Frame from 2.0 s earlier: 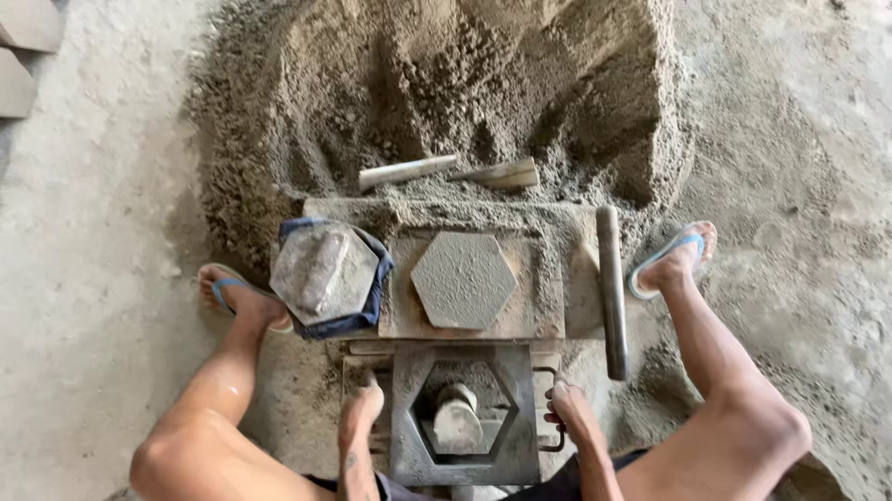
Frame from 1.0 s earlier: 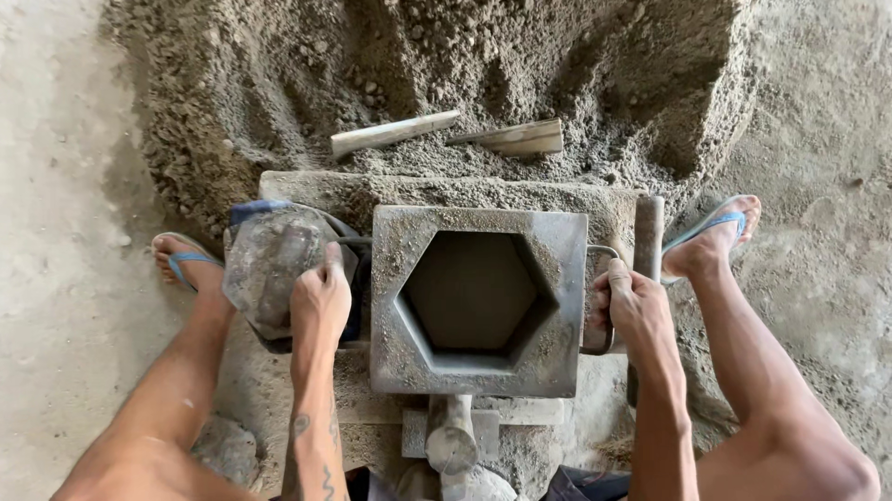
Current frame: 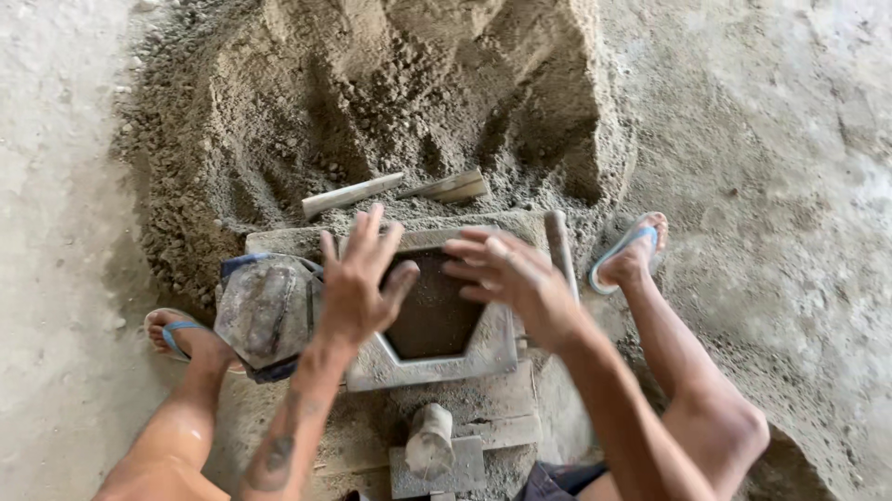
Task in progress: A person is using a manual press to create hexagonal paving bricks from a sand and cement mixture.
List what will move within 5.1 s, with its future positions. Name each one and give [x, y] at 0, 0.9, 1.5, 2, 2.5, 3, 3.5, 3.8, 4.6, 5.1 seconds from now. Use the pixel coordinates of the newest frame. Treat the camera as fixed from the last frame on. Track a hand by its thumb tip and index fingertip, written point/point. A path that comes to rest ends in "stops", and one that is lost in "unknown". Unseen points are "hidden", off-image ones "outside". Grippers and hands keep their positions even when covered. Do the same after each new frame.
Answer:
pale wooden paddle: [353, 193] [351, 188] [351, 186] [375, 184] [359, 126] [407, 192] [423, 267] [349, 279] [342, 288] [344, 249]
brown wooden paddle: [449, 186] [618, 144] [493, 205] [477, 173] [454, 128] [496, 208] [453, 207] [448, 211] [401, 213] [420, 211]
right hand: [491, 237]/[456, 230] [625, 155]/[625, 156] [517, 200]/[514, 204] [464, 198]/[462, 197] [448, 173]/[450, 162] [487, 276]/[510, 225] [487, 257]/[469, 247] [492, 223]/[480, 224] [438, 203]/[420, 212] [476, 238]/[454, 226]

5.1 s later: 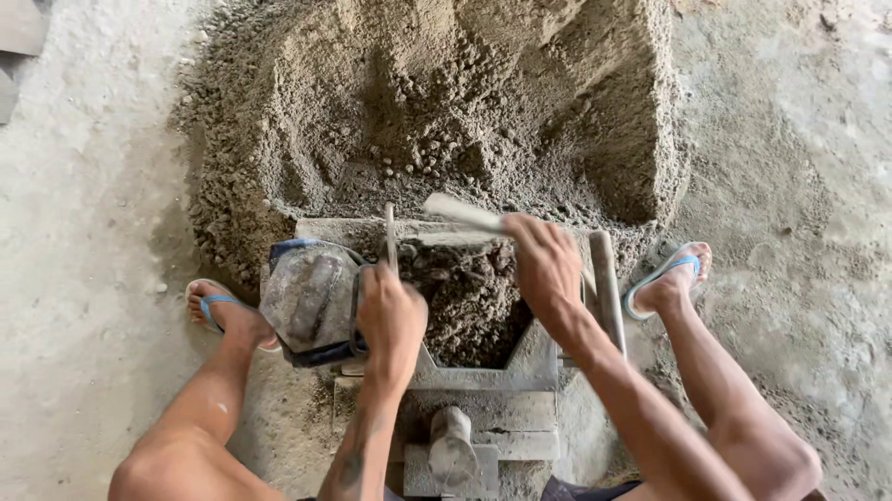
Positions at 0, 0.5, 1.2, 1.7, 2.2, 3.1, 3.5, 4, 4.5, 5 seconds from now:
pale wooden paddle: [392, 244] [385, 283] [397, 262] [407, 365] [392, 277] [392, 268] [423, 239] [398, 237] [406, 213] [408, 214]
brown wooden paddle: [471, 214] [455, 259] [567, 183] [471, 220] [484, 205] [513, 249] [529, 280] [508, 251] [536, 186] [500, 203]
left hand: [399, 288]/[396, 277] [403, 330]/[397, 311] [402, 303]/[396, 289] [198, 290]/[187, 291] [401, 314]/[399, 304] [413, 297]/[396, 282] [420, 279]/[418, 256] [398, 284]/[397, 262] [402, 248]/[400, 237] [405, 247]/[399, 222]
right hand: [527, 249]/[505, 235] [500, 274]/[486, 265] [595, 193]/[582, 179] [455, 215]/[444, 212] [503, 200]/[490, 194] [538, 299]/[520, 278] [556, 324]/[546, 323] [544, 274]/[535, 275] [553, 187]/[543, 173] [502, 195]/[495, 192]

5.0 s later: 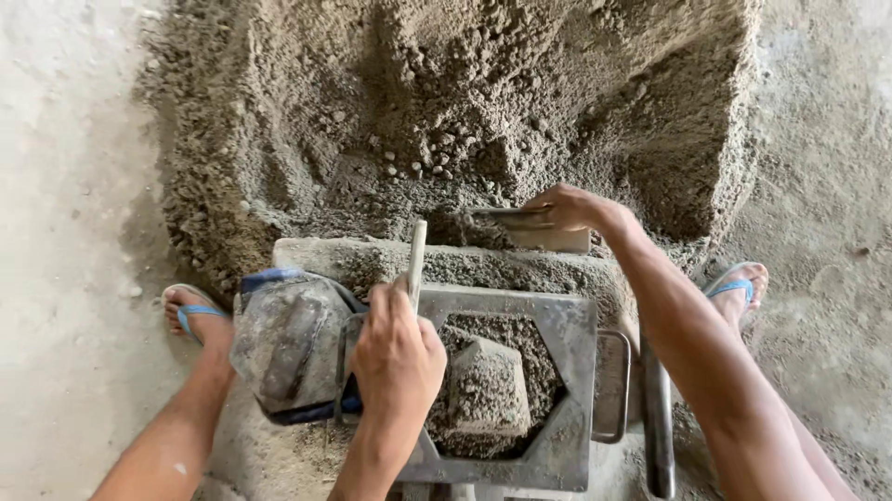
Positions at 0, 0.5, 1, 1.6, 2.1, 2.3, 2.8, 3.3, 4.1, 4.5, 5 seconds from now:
pale wooden paddle: [415, 269] [450, 294] [389, 341] [459, 351] [499, 335] [418, 326] [384, 332] [394, 324] [437, 298] [447, 172] [445, 194]
brown wooden paddle: [530, 227] [552, 291] [488, 339] [506, 363] [518, 418] [518, 419] [490, 296] [548, 303] [540, 310] [577, 197] [504, 203]
left hand: [410, 314]/[403, 278] [429, 356]/[434, 319] [401, 407]/[395, 382] [451, 418]/[439, 375] [451, 392]/[462, 348] [408, 411]/[414, 358] [390, 397]/[386, 363] [402, 389]/[395, 366] [413, 364]/[418, 332] [402, 225]/[416, 204] [412, 218]/[420, 201]
right hand: [533, 220]/[523, 211] [594, 349]/[577, 332] [538, 358]/[517, 342] [538, 429]/[533, 410] [553, 426]/[554, 425] [578, 429]/[562, 405] [556, 300]/[545, 311] [597, 364]/[589, 353] [588, 355]/[589, 357] [622, 233]/[619, 236] [532, 219]/[526, 195]

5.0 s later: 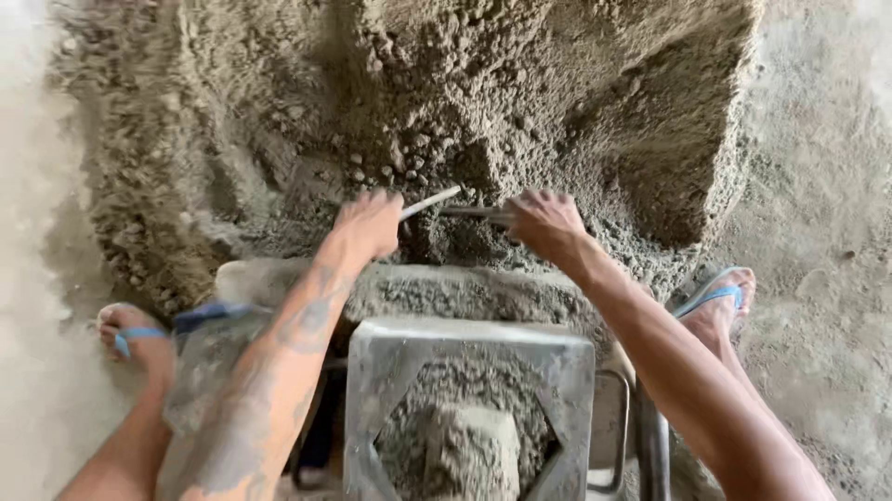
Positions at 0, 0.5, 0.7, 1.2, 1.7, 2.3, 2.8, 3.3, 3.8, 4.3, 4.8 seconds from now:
pale wooden paddle: [422, 205] [392, 215] stops
brown wooden paddle: [488, 214] [512, 229] stops
left hand: [384, 234]/[394, 212] outside outside outside outside outside outside outside outside outside outside
right hand: [518, 233]/[512, 205] [539, 487]/[517, 378] outside/[561, 482] outside outside outside outside outside outside outside outside

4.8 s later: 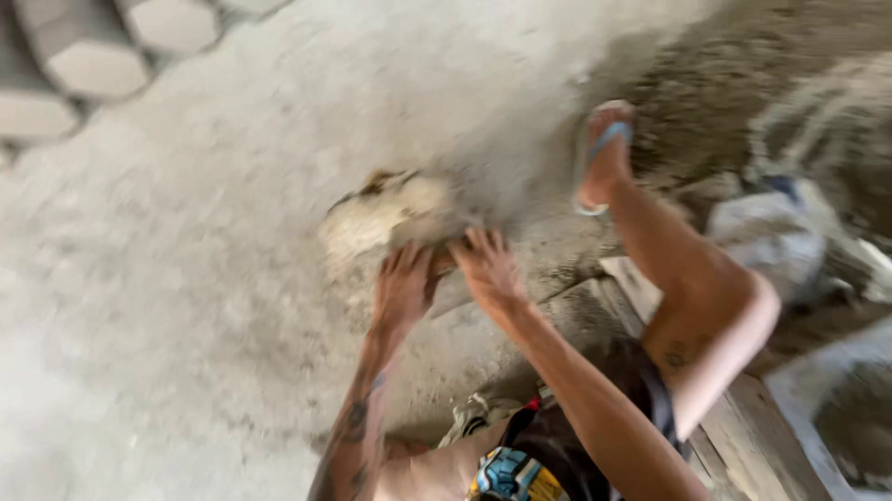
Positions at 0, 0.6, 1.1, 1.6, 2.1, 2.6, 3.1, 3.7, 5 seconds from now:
hexagonal press plate with wooden handle: [443, 255] outside outside outside outside outside outside outside outside
left hand: [440, 277]/[435, 253] [871, 427]/[881, 386] outside [889, 452]/outside outside outside [857, 458]/outside [825, 439]/outside [877, 485]/outside
right hand: [461, 257]/[451, 243] outside outside outside outside outside outside outside outside

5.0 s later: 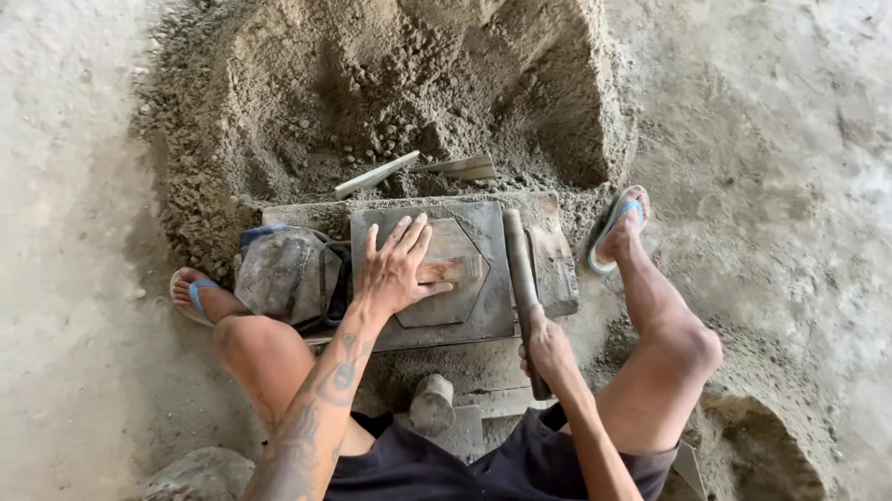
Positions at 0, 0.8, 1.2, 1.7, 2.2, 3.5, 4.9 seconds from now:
hexagonal press plate with wooden handle: [435, 271] [435, 262] [195, 354] outside outside stops
thin flat metal scraper: [689, 470] hidden hidden hidden hidden [668, 462] [366, 258]
left hand: [454, 288]/[429, 229] [432, 277]/[423, 254] [215, 373]/[178, 354] outside outside [692, 436]/[661, 426] [255, 272]/[301, 260]
right hand: [536, 299]/[520, 337] [465, 275]/[461, 246] [230, 383]/[194, 325] outside outside [680, 461]/[673, 469] [393, 292]/[397, 300]

